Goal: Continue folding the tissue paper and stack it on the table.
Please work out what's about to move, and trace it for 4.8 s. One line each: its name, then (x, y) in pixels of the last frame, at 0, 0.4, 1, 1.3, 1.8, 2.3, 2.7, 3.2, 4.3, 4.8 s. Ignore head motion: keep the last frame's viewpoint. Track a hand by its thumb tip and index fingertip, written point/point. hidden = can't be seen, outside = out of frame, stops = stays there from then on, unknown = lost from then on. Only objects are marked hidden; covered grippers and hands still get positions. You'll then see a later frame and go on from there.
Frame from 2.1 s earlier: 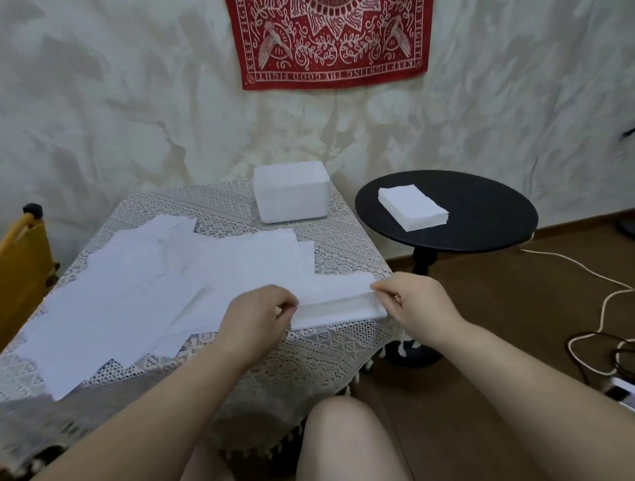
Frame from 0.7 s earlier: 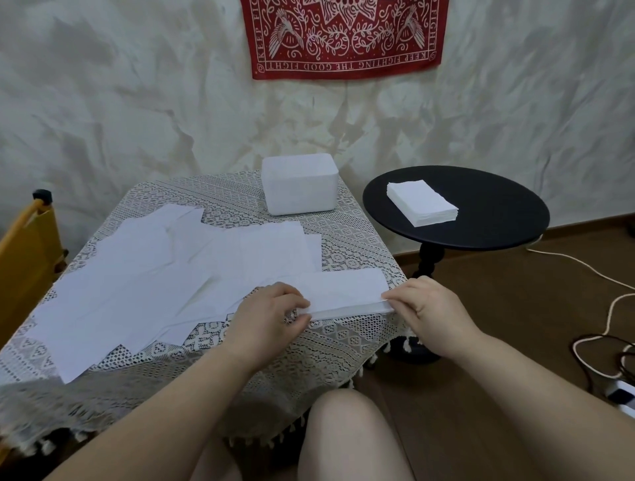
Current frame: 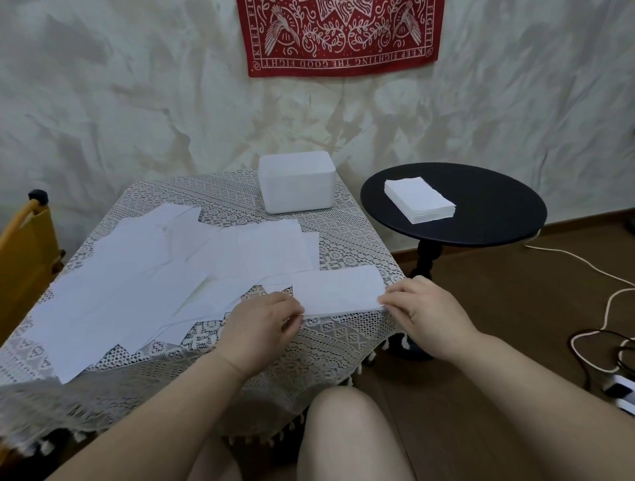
white tissue sheet: hidden hidden hidden hidden (255, 262) (255, 262) (244, 273) (236, 261) (231, 285) (261, 277)
left hand: (302, 315)/(303, 320) (310, 322)/(298, 307) (306, 316)/(299, 299) (307, 312)/(298, 307) (283, 296)/(277, 284) (225, 290)/(224, 292) (213, 311)/(220, 305) (176, 277)/(171, 291) (172, 272)/(174, 271) (206, 270)/(206, 270)
right hand: (385, 311)/(380, 307) (374, 308)/(377, 283) (367, 308)/(375, 288) (369, 314)/(374, 306) (348, 292)/(348, 283) (271, 274)/(268, 265) (269, 299)/(266, 254) (254, 232)/(253, 237) (263, 270)/(256, 260) (297, 251)/(293, 254)

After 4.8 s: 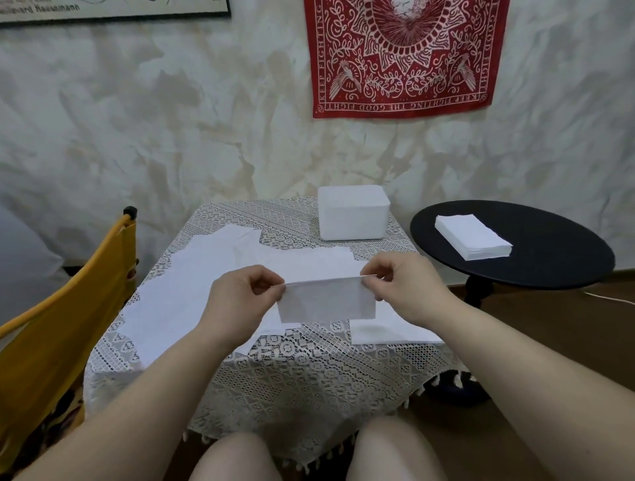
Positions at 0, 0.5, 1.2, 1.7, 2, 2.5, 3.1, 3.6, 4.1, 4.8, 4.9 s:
white tissue sheet: (326, 300) (399, 309) (397, 318) stops
white tissue sheet: hidden hidden hidden hidden hidden (250, 303) (250, 303) (241, 308) (276, 337) (277, 342) (277, 343)
left hand: (282, 288)/(284, 288) (364, 321)/(368, 320) (363, 341)/(359, 323) (362, 338)/(360, 333) (360, 340)/(360, 337) (330, 331)/(331, 321) (225, 330)/(218, 313) (230, 339)/(219, 306) (266, 365)/(257, 328) (241, 339)/(234, 322) (236, 343)/(235, 327)
right hand: (364, 279)/(362, 281) (449, 326)/(442, 318) (443, 346)/(440, 337) (438, 346)/(442, 340) (438, 348)/(444, 349) (392, 329)/(394, 320) (282, 301)/(273, 284) (270, 303)/(266, 300) (308, 338)/(317, 341) (307, 318)/(295, 295) (308, 318)/(295, 298)

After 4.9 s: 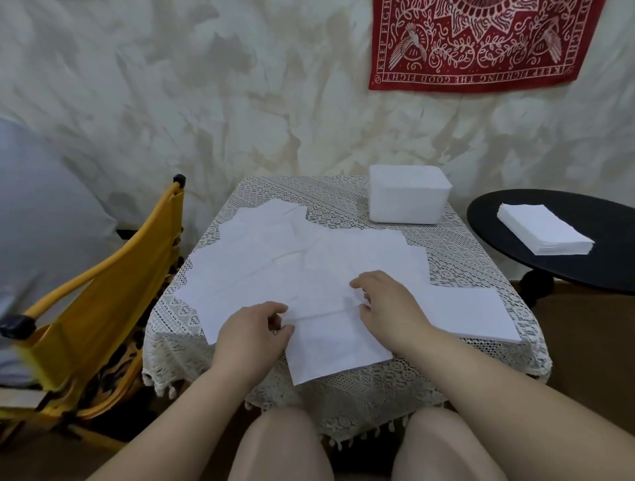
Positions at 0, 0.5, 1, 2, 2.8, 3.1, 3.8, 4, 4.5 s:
white tissue sheet: (325, 322) (320, 317) (355, 287) (418, 281) (446, 306) stops
left hand: (289, 318)/(287, 302) (285, 290)/(291, 289) (340, 274)/(339, 275) (395, 253)/(397, 249) (423, 332)/(414, 307) (421, 332)/(414, 312) (422, 332)/(415, 313) (423, 331)/(415, 316) (427, 329)/(417, 321)
right hand: (363, 300)/(349, 279) (327, 297)/(324, 275) (372, 252)/(373, 242) (468, 266)/(466, 267) (513, 333)/(509, 327) (520, 339)/(517, 337) (514, 339)/(510, 337) (508, 346)/(508, 335) (505, 344)/(512, 340)

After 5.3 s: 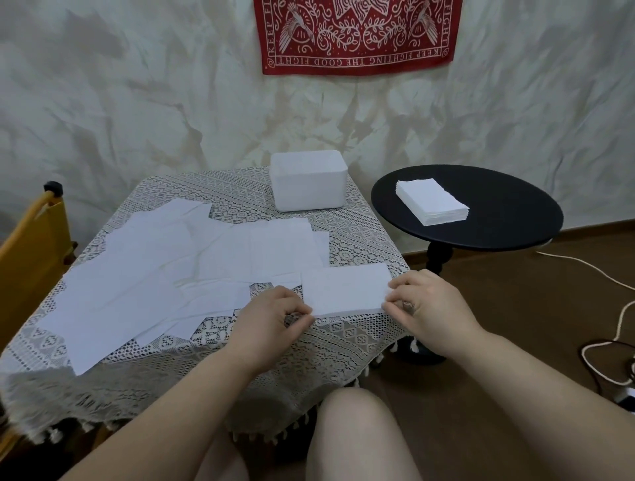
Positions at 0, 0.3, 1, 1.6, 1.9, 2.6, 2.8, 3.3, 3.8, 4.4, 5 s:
white tissue sheet: (125, 300) (125, 300) (125, 300) (118, 298) (163, 321) (187, 327) (192, 328) (201, 285) (333, 220) (349, 285) (348, 287)
left hand: (312, 315)/(312, 310) (239, 303)/(242, 295) (99, 301)/(89, 287) (94, 314)/(76, 301) (133, 317)/(124, 298) (163, 342)/(155, 313) (165, 338)/(158, 319) (164, 277)/(166, 269) (292, 239)/(297, 232) (317, 315)/(310, 290) (313, 316)/(309, 303)
right hand: (385, 309)/(388, 309) (307, 300)/(306, 297) (171, 300)/(173, 291) (160, 285)/(157, 266) (221, 299)/(211, 278) (225, 288)/(212, 287) (220, 281)/(211, 283) (250, 260)/(242, 262) (384, 243)/(379, 238) (388, 300)/(384, 298) (391, 305)/(386, 308)

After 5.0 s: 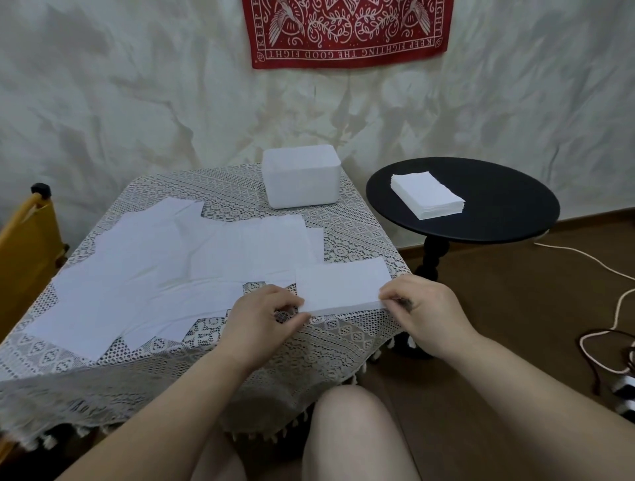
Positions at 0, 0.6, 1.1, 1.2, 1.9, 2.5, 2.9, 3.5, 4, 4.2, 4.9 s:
white tissue sheet: hidden hidden hidden hidden (154, 269) (154, 269) (155, 269) (162, 287) (180, 314) (181, 316) (241, 248)
left hand: (308, 314)/(304, 301) (307, 315)/(302, 307) (303, 307)/(301, 299) (304, 308)/(302, 300) (289, 302)/(289, 292) (137, 275)/(134, 260) (128, 268)/(134, 265) (92, 293)/(120, 291) (128, 325)/(122, 314) (124, 320)/(125, 323) (193, 244)/(194, 245)
right hand: (386, 301)/(381, 304) (383, 305)/(380, 305) (384, 311)/(389, 304) (385, 310)/(391, 306) (354, 293)/(360, 292) (193, 266)/(195, 253) (182, 262)/(181, 244) (202, 295)/(209, 301) (215, 285)/(212, 260) (215, 281)/(204, 272) (285, 231)/(281, 232)

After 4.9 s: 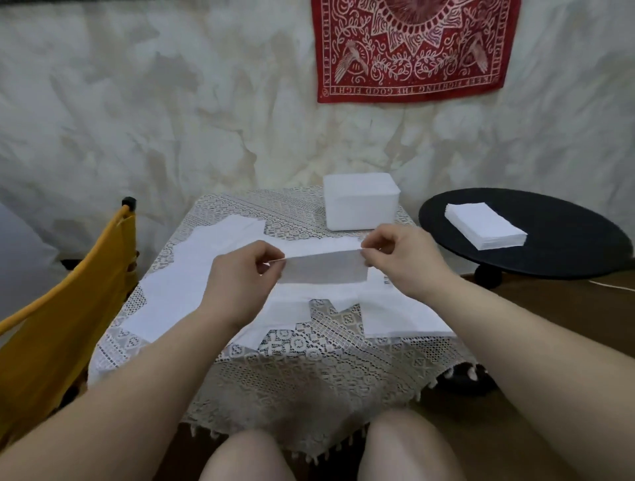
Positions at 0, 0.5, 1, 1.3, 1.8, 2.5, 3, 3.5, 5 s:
white tissue sheet: (322, 267) (421, 302) (418, 307) (418, 308) (418, 308) (421, 309) (421, 309) (414, 302) (414, 302)
left hand: (282, 260)/(284, 261) (375, 318)/(380, 316) (380, 338)/(370, 312) (379, 335)/(369, 312) (377, 331)/(369, 312) (373, 325)/(375, 324) (370, 326)/(374, 319) (357, 320)/(360, 310) (231, 254)/(234, 251)
right hand: (364, 253)/(363, 255) (463, 324)/(456, 318) (463, 327)/(456, 322) (465, 331)/(459, 327) (461, 332)/(455, 327) (454, 330)/(455, 315) (451, 332)/(454, 333) (418, 312)/(420, 311) (290, 254)/(286, 216)

